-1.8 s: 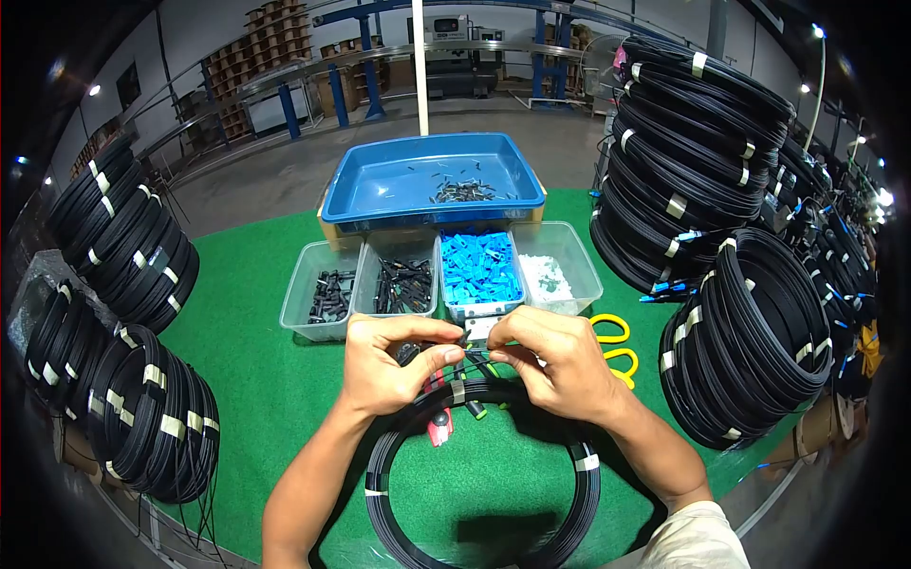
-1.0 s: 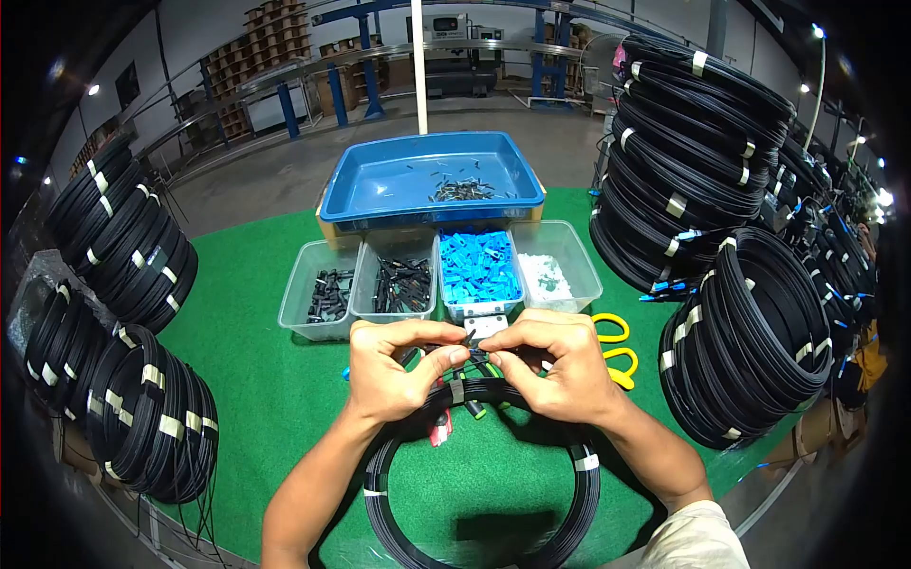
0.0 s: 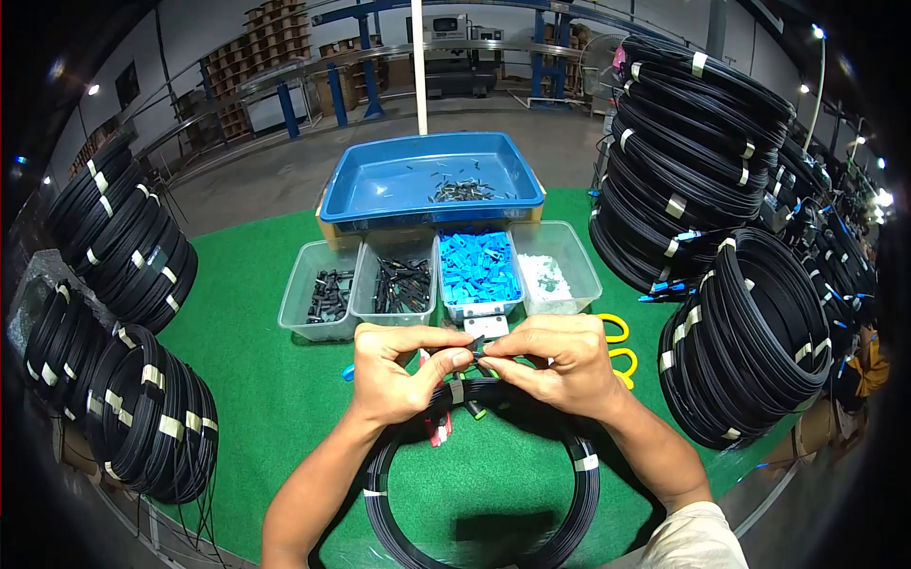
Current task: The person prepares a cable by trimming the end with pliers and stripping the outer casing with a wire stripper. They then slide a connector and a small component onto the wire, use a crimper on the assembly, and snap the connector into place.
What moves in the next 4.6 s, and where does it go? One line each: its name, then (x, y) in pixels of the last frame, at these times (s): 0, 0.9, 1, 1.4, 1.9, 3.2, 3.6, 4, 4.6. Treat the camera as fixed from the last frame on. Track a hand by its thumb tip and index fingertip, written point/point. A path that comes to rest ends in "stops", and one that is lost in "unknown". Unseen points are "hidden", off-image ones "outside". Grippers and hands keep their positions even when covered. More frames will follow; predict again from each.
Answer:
black connector body: (475, 346) (464, 341) (467, 342) (479, 357) (480, 362) (475, 364) (484, 376) (488, 382) (480, 367)
left hand: (463, 353)/(465, 339) (456, 351)/(454, 334) (458, 352)/(457, 334) (467, 367)/(468, 348) (466, 366)/(470, 351) (463, 376)/(466, 364) (467, 393)/(475, 377) (470, 396)/(478, 381) (467, 376)/(470, 369)
right hand: (492, 364)/(494, 350) (526, 331)/(521, 309) (518, 334)/(518, 322) (501, 362)/(502, 354) (507, 361)/(498, 355) (492, 378)/(499, 371) (497, 378)/(504, 375) (498, 384)/(506, 381) (499, 381)/(506, 372)

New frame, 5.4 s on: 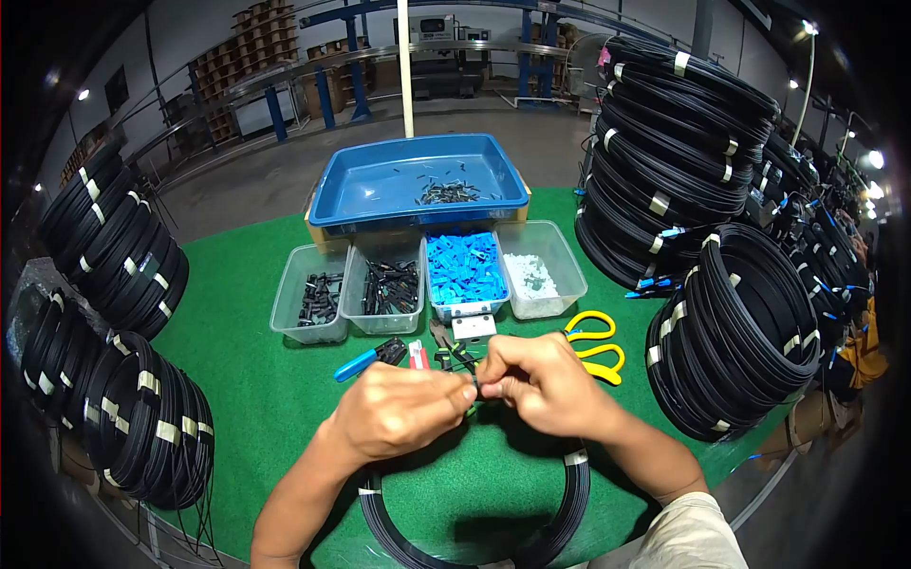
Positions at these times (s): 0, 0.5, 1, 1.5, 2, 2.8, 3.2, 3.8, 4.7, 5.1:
black connector body: (475, 384) (475, 381) (479, 385) (480, 386) (480, 384) (471, 378) (468, 377) (470, 376) (468, 351) (464, 354)
left hand: (460, 404)/(468, 390) (460, 405)/(469, 389) (461, 404)/(471, 390) (459, 405)/(469, 398) (466, 401)/(470, 395) (461, 395)/(459, 386) (458, 388)/(457, 376) (459, 393)/(460, 385) (444, 360)/(434, 297) (441, 360)/(433, 301)
right hand: (492, 382)/(495, 379) (493, 382)/(496, 381) (488, 382)/(494, 384) (488, 387)/(491, 385) (492, 382)/(490, 377) (492, 382)/(491, 378) (492, 381)/(491, 375) (491, 390)/(493, 380) (490, 359)/(487, 341) (503, 360)/(483, 345)

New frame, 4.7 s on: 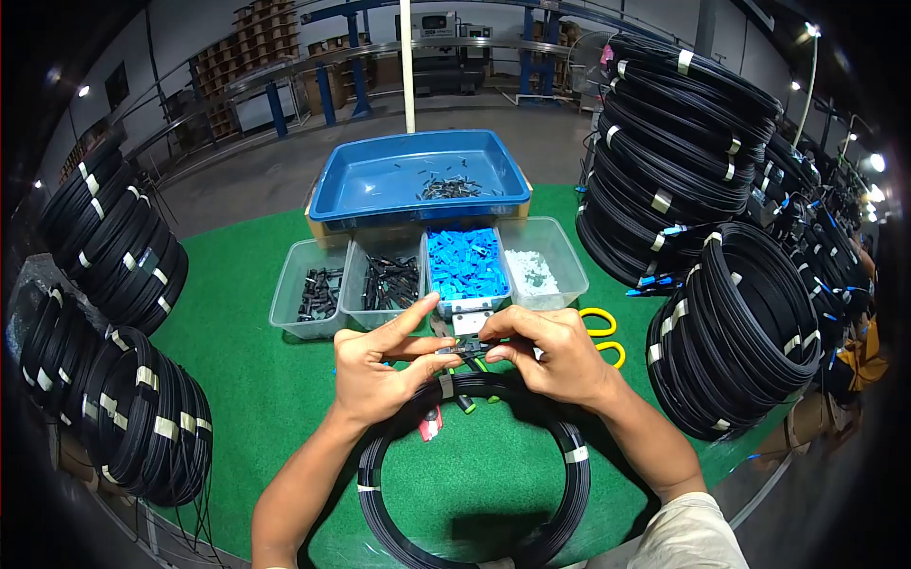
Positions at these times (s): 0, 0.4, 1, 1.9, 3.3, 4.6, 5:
black connector body: (470, 347) (466, 350) (457, 351) (450, 354) (485, 295) (482, 315) (476, 311)
left hand: (445, 355)/(435, 292) (442, 355)/(434, 296) (440, 358)/(441, 304) (435, 365)/(437, 324) (446, 259)/(455, 245) (435, 328)/(427, 313) (430, 321)/(433, 308)
right hand: (491, 355)/(489, 337) (505, 356)/(484, 340) (512, 369)/(462, 343) (507, 377)/(452, 350) (503, 303)/(505, 297) (510, 321)/(508, 310) (510, 321)/(508, 309)

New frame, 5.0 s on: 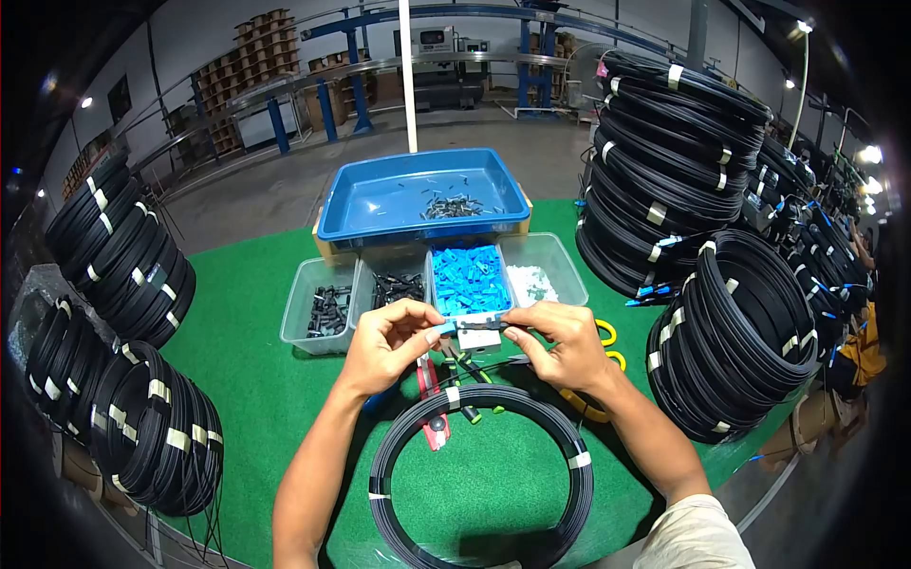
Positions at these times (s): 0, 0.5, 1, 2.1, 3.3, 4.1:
coiled black cable: (481, 482) (481, 480) (483, 479) (480, 477) (517, 441) (524, 432)
black connector body: (480, 326) (479, 325) (485, 337) (483, 355) (574, 262) (572, 262)
blue connector housing: (446, 329) (449, 328) (463, 340) (463, 361) (564, 254) (560, 253)
left hand: (437, 336)/(439, 323) (440, 335)/(445, 322) (457, 349)/(459, 329) (469, 366)/(466, 349) (521, 266)/(524, 264) (526, 278)/(529, 271)
right hand: (512, 335)/(510, 323) (511, 335)/(509, 323) (505, 344)/(503, 332) (504, 351)/(501, 344) (587, 271)/(587, 273) (585, 270)/(584, 269)

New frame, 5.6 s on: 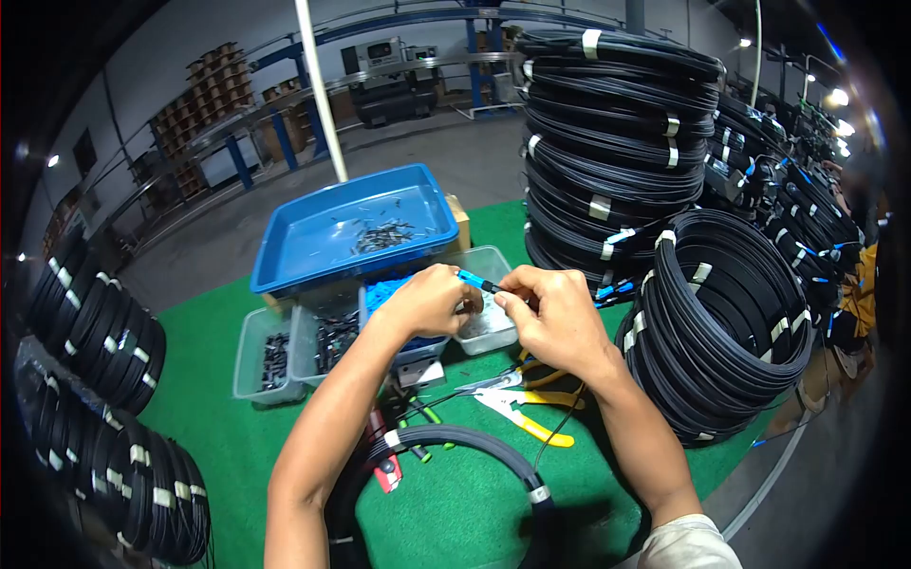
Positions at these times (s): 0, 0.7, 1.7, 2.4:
coiled black cable: (438, 512) (416, 539) stops
black connector body: (488, 287) (398, 398) (399, 404) (401, 423)
blue connector housing: (470, 279) (377, 401) (380, 408) (386, 429)
small white dust cap: hidden (340, 398) (365, 409) (374, 435)
left hand: (465, 318)/(466, 308) (331, 405)/(329, 393) (359, 414)/(355, 403) (357, 421)/(360, 421)
right hand: (504, 297)/(505, 294) (416, 405)/(409, 393) (419, 410)/(413, 400) (420, 417)/(410, 409)

